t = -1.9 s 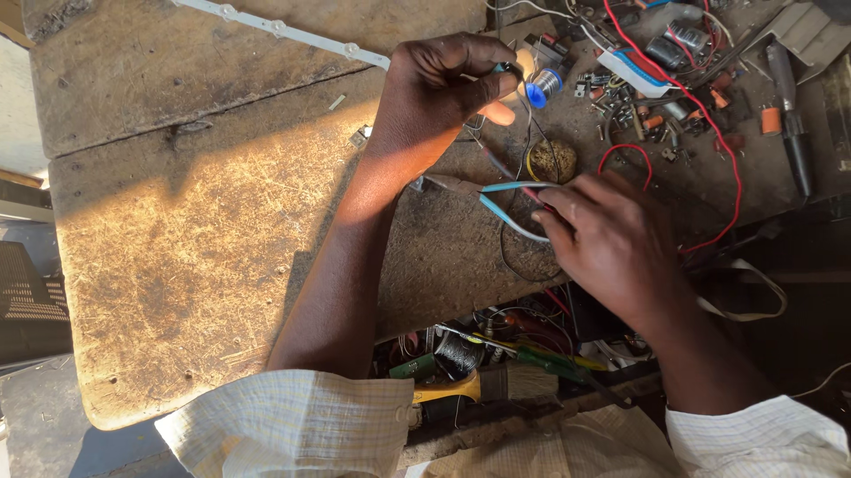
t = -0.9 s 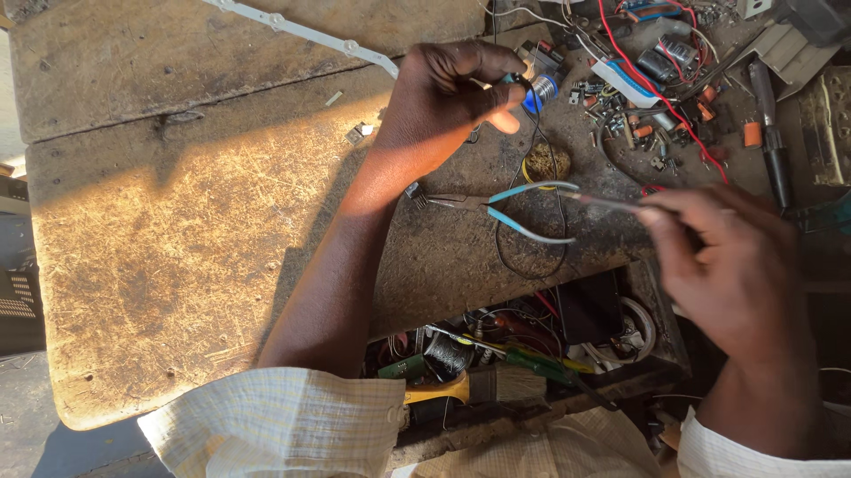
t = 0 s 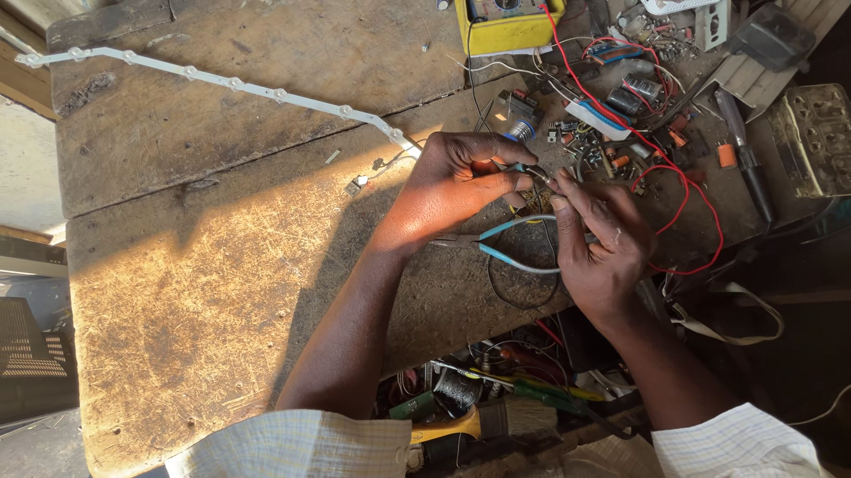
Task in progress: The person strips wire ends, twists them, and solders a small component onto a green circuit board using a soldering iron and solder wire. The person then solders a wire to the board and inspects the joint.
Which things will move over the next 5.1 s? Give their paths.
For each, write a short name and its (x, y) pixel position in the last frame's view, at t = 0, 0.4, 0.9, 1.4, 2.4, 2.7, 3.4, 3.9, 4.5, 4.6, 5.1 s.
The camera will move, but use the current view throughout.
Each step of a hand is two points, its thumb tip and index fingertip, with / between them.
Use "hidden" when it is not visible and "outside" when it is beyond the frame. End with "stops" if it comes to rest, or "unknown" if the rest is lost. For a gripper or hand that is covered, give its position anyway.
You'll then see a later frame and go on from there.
red multimeter probe: (569, 197) (569, 201) (569, 202) (594, 205) (580, 203) (578, 203) (584, 198) (569, 194) stops
black multimeter lead: (543, 206) (543, 213) (543, 215) (545, 217) (546, 230) (547, 232) (547, 232) (545, 222) stops
pale teal capacitor: (519, 167) (518, 169) (518, 172) (521, 176) (533, 177) (535, 179) (531, 178) (518, 171) stops
right hand: (561, 201)/(562, 173) (557, 201)/(558, 175) (556, 203)/(556, 179) (565, 209)/(579, 185) (555, 192)/(560, 173) (553, 195)/(558, 176) (569, 194)/(578, 161) (561, 194)/(569, 173) (556, 197)/(564, 176) stops

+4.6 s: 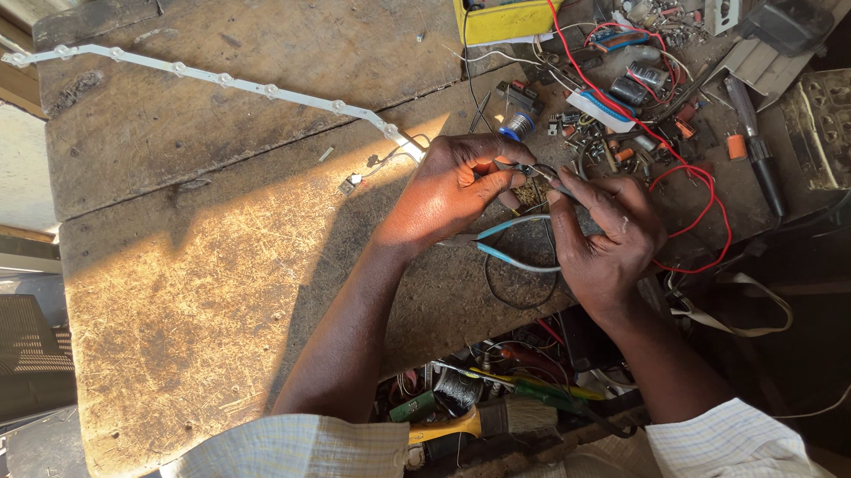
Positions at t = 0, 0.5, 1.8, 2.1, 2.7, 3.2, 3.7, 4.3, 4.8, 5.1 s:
red multimeter probe: (566, 190) (568, 191) (594, 193) (581, 194) (479, 241) (467, 298) (479, 308) stops
black multimeter lead: (545, 219) (546, 218) (545, 216) (546, 218) (490, 273) (495, 206) stops
left hand: (516, 175)/(532, 161) (514, 175)/(531, 158) (511, 177)/(531, 163) (516, 171)/(538, 156) (458, 102)/(471, 100) (439, 94)/(448, 120) (369, 58)/(388, 80) (438, 104)/(443, 111) (446, 109)/(452, 110) (464, 112)/(463, 121)
right hand: (558, 191)/(565, 171) (561, 193)/(568, 174) (575, 187)/(581, 171) (561, 189)/(576, 169) (517, 230)/(508, 209) (492, 300)/(500, 259) (593, 251)/(607, 223) (711, 138)/(715, 117) (679, 148)/(684, 127) (674, 143)/(675, 123)

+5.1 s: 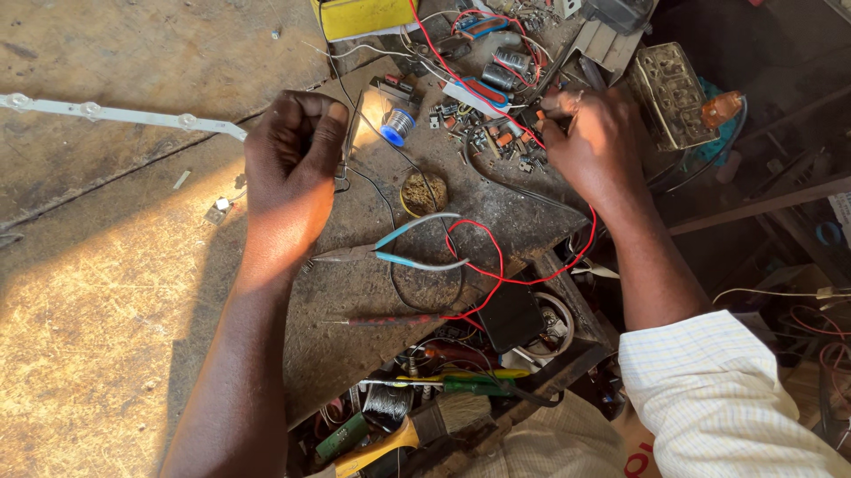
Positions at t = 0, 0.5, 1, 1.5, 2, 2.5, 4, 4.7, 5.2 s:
orange capacitor: (597, 122) (597, 122) (597, 122) (606, 105) (577, 136) hidden hidden (592, 192) hidden
small silver-topped capacitor: hidden hidden hidden hidden hidden hidden (531, 149) (550, 159) (550, 164)
left hand: (339, 113)/(340, 123) (351, 118)/(345, 124) (352, 125)/(343, 127) (357, 121)/(348, 127) (358, 122)/(348, 130) (364, 124)/(353, 134) (367, 128)/(353, 133) stops
right hand: (548, 121)/(547, 103) (622, 70)/(620, 67) (612, 130)/(618, 97) (605, 126)/(612, 99) (574, 103)/(562, 107) (513, 147)/(509, 133) (541, 148)/(551, 137) (571, 151)/(580, 167) (552, 166)/(550, 154)

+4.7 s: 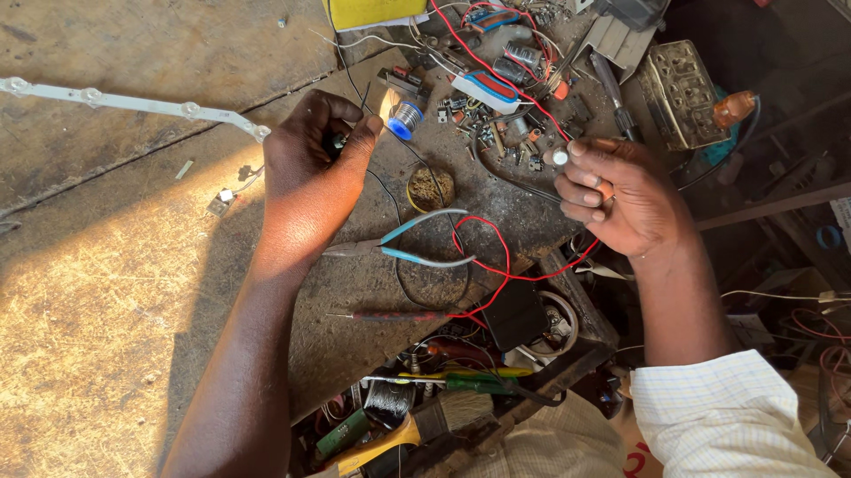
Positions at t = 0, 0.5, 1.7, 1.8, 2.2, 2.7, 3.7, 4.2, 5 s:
pale teal capacitor: (339, 141) (340, 141) (365, 145) (370, 144) (356, 139) (356, 135) hidden hidden hidden
orange capacitor: (604, 190) hidden (575, 186) (564, 187) (565, 163) hidden hidden hidden hidden
small silver-topped capacitor: (558, 157) (557, 162) (537, 144) (532, 145) (550, 131) hidden hidden hidden hidden
blue and red handled cutter: (492, 86) (492, 86) (492, 86) (492, 86) (492, 86) (479, 90) (494, 88) (500, 70) (518, 51)
left hand: (374, 123)/(360, 129) (375, 124)/(361, 129) (359, 123)/(382, 113) (370, 135)/(386, 123) (357, 113)/(375, 121) (353, 112)/(372, 115) (357, 126)/(376, 117) stops
right hand: (580, 148)/(589, 165) (559, 163)/(557, 151) (559, 139)/(548, 151) (549, 140)/(541, 152) (572, 112)/(555, 133) (468, 97)/(466, 84) (518, 111)/(520, 96) (507, 80)/(512, 68) (534, 65)/(534, 47)

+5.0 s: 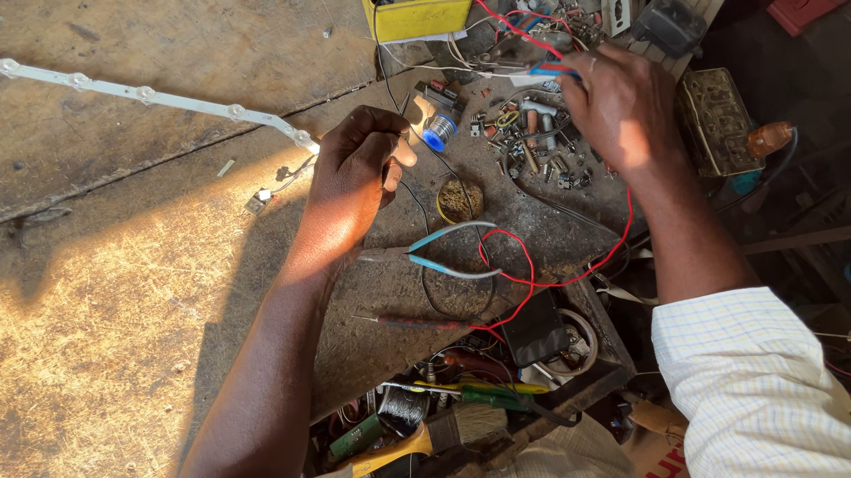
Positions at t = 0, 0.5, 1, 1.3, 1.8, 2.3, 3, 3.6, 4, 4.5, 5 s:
pale teal capacitor: hidden hidden hidden hidden hidden hidden (393, 156) (410, 159) (422, 172) (495, 147) (466, 157)
small blue capacitor: hidden hidden hidden hidden hidden hidden (386, 177) (403, 185) (408, 194) hidden hidden
orange capacitor: hidden hidden hidden hidden hidden hidden hidden hidden hidden (518, 169) (503, 181)
small silver-topped capacitor: hidden hidden hidden hidden hidden hidden hidden hidden hidden (495, 162) (475, 171)
small dark capacitor: hidden hidden hidden hidden (554, 152) (528, 168) (610, 134) hidden hidden hidden hidden
left hand: (388, 139)/(408, 132) (392, 141)/(408, 138) (391, 139)/(408, 135) (388, 137)/(407, 133) (389, 136)/(408, 130) (392, 134)/(412, 129) (395, 138)/(414, 130) (376, 83)/(435, 137) (391, 103)/(436, 131) (409, 133)/(408, 85) (423, 119)/(409, 96)
right hand: (566, 85)/(567, 67) (560, 126)/(556, 114) (539, 141)/(535, 127) (536, 137)/(536, 122) (552, 156)/(553, 141) (532, 182)/(531, 159) (608, 135)/(599, 127) (511, 168)/(494, 160) (431, 184)/(427, 150) (522, 118)/(490, 132) (485, 148)/(460, 150)

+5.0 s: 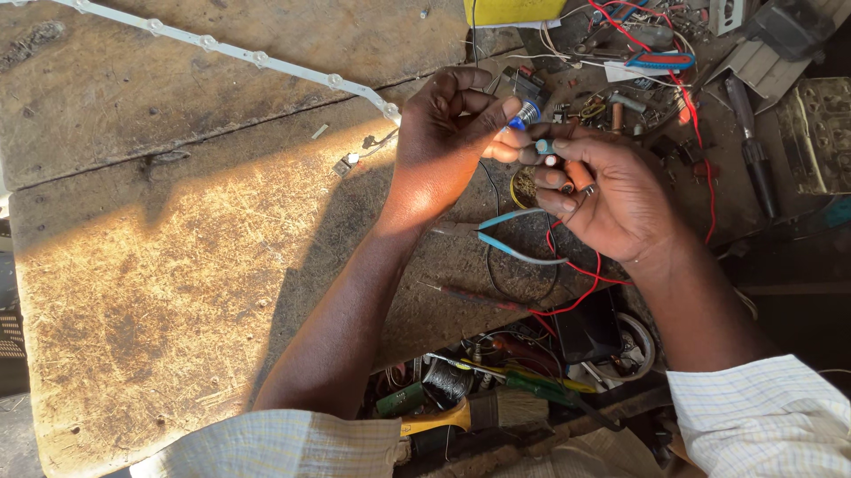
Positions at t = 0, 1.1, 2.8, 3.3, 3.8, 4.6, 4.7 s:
orange capacitor: (578, 174) (574, 195) hidden hidden hidden hidden hidden
left hand: (509, 103)/(496, 80) (535, 169)/(536, 68) unknown
right hand: (565, 139)/(538, 138) (559, 145)/(540, 149) (657, 363)/(652, 365) (634, 349)/(638, 352) (631, 367)/(628, 370) (705, 343)/(729, 321) (656, 356)/(675, 327)

